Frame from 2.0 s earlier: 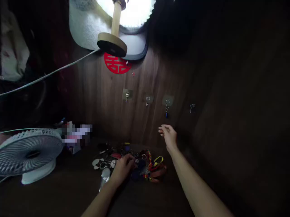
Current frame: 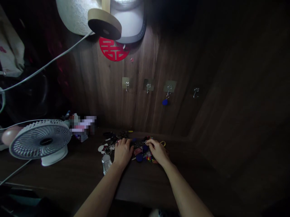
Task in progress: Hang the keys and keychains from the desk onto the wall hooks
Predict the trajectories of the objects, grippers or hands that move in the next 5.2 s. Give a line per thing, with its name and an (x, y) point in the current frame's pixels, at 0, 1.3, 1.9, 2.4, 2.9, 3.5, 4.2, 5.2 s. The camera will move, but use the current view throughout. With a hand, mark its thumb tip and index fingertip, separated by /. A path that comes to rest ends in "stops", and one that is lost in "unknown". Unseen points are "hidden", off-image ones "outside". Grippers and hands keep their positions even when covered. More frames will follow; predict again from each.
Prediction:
small blue key fob on a ring: (145, 148) (139, 137) (139, 135) (141, 136) (136, 138) (131, 149) (157, 127) (167, 106)
left hand: (132, 146)/(131, 141) (129, 146)/(132, 141) (134, 143)/(135, 141) (134, 141)/(138, 138) (131, 139)/(132, 139) (130, 138)/(129, 142) (136, 148)/(138, 150) (136, 148)/(138, 150)
right hand: (150, 144)/(145, 144) (140, 137)/(142, 137) (141, 135)/(144, 134) (144, 135)/(146, 132) (140, 137)/(138, 136) (133, 143)/(132, 142) (157, 121)/(157, 122) (166, 100)/(167, 100)

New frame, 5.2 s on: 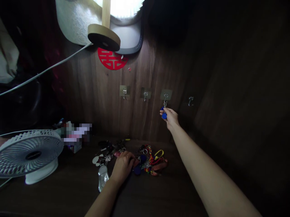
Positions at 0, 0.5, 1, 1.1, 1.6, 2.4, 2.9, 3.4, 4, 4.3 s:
keychain with red tag and metal clasp: (134, 164) (134, 164) (134, 164) (134, 164) (134, 164) (134, 164) hidden hidden (133, 160) (130, 159)
keys with round blue fob: (137, 171) (137, 171) (137, 171) (137, 171) (137, 171) (137, 171) (137, 171) (137, 171) (131, 168) (123, 169)
keychain with long silver fob: (103, 177) (103, 177) (103, 177) (103, 177) (95, 175) (91, 175) stops
left hand: (133, 159)/(135, 161) (133, 159)/(135, 161) (133, 160)/(135, 161) (133, 160)/(135, 162) (129, 159)/(131, 158) (117, 159)/(122, 156) (135, 163)/(137, 157) (134, 163)/(135, 160) (129, 158)/(131, 158) (121, 153)/(123, 159)
right hand: (163, 108)/(164, 108) (163, 120)/(163, 120) (154, 143)/(153, 142) (153, 146)/(151, 143) (152, 147)/(148, 145) (144, 159)/(139, 157) (143, 155)/(138, 152) (137, 154)/(135, 149) (139, 154)/(136, 150) (139, 156)/(134, 152)

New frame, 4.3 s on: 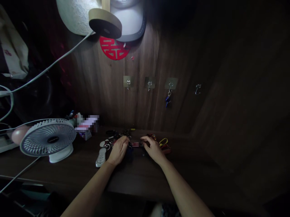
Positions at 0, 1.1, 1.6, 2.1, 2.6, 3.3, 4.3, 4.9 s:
keychain with red tag and metal clasp: (136, 145) (139, 146) (139, 145) (136, 145) (142, 144) (166, 124) (164, 107) (164, 110)
keys with round blue fob: (130, 153) (132, 162) stops
left hand: (127, 139)/(130, 145) (139, 150)/(140, 146) (135, 143)/(137, 142) (135, 142)/(133, 142) (129, 138)/(130, 139) (131, 144)/(133, 147) stops
right hand: (144, 143)/(140, 139) (141, 139)/(141, 136) (142, 139)/(141, 136) (138, 144)/(137, 142) (146, 135)/(146, 135) (168, 113)/(170, 114) (169, 96)/(171, 96) (169, 108)/(169, 108)

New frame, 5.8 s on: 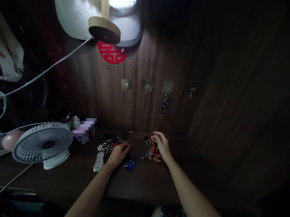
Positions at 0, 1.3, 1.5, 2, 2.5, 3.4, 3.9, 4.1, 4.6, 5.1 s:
key ring with red tag: (116, 145) (116, 145) (116, 145) (116, 145) (121, 146) (131, 147) (135, 148) stops
keys with round blue fob: (130, 165) (136, 160) (133, 164) stops
left hand: (130, 146)/(131, 149) (140, 164)/(144, 155) (130, 150)/(135, 140) (108, 140)/(110, 133) (123, 148)/(121, 145) (131, 144)/(131, 150) (136, 152)/(135, 149) (134, 150)/(135, 147) (134, 148)/(135, 148) (134, 148)/(134, 150)
right hand: (155, 134)/(154, 133) (155, 135)/(152, 136) (149, 140)/(145, 140) (139, 151)/(132, 150) (139, 150)/(134, 150) (139, 146)/(134, 146) (137, 147)/(136, 150) (139, 144)/(138, 147) (137, 147)/(135, 147) (139, 146)/(136, 145)

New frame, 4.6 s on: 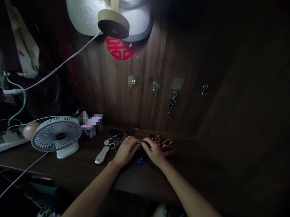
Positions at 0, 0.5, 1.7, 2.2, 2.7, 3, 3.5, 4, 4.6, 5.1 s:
key ring with red tag: (140, 143) (140, 143) (164, 130) (173, 112) (172, 106) (173, 106) (171, 110) stops
left hand: (139, 145)/(141, 145) (139, 145)/(140, 147) (136, 145)/(138, 147) (136, 145)/(137, 148) (136, 145)/(138, 147) (135, 144)/(137, 147) (136, 145)/(137, 147) (135, 145)/(137, 147) (135, 151)/(141, 152) (138, 154)/(142, 155)
right hand: (143, 144)/(141, 144) (144, 143)/(141, 142) (170, 119)/(169, 121) (179, 99)/(179, 101) (177, 94)/(178, 94) (175, 97)/(176, 96) (170, 110)/(170, 107) (155, 131)/(155, 128) (146, 144)/(141, 144) (145, 145)/(140, 145)

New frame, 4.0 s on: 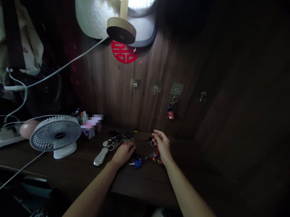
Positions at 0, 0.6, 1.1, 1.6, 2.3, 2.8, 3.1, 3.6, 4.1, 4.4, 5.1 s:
keys with round blue fob: (138, 163) (138, 162) (138, 162) (135, 158) (136, 153) (137, 151) (137, 152) (137, 152) (147, 143) (164, 131) (176, 105)
left hand: (135, 147)/(136, 150) (134, 154)/(140, 154) (137, 157)/(141, 158) (135, 148)/(137, 149) (135, 143)/(134, 146) (136, 144)/(138, 143) (136, 145)/(137, 145) (135, 143)/(136, 144) (136, 150)/(139, 150) stops
right hand: (155, 134)/(154, 131) (145, 147)/(140, 146) (145, 147)/(140, 147) (144, 148)/(139, 148) (138, 148)/(137, 149) (141, 145)/(139, 148) (141, 145)/(139, 147) (140, 146)/(139, 148) (152, 137)/(151, 139) (168, 125)/(167, 127) (180, 99)/(180, 100)

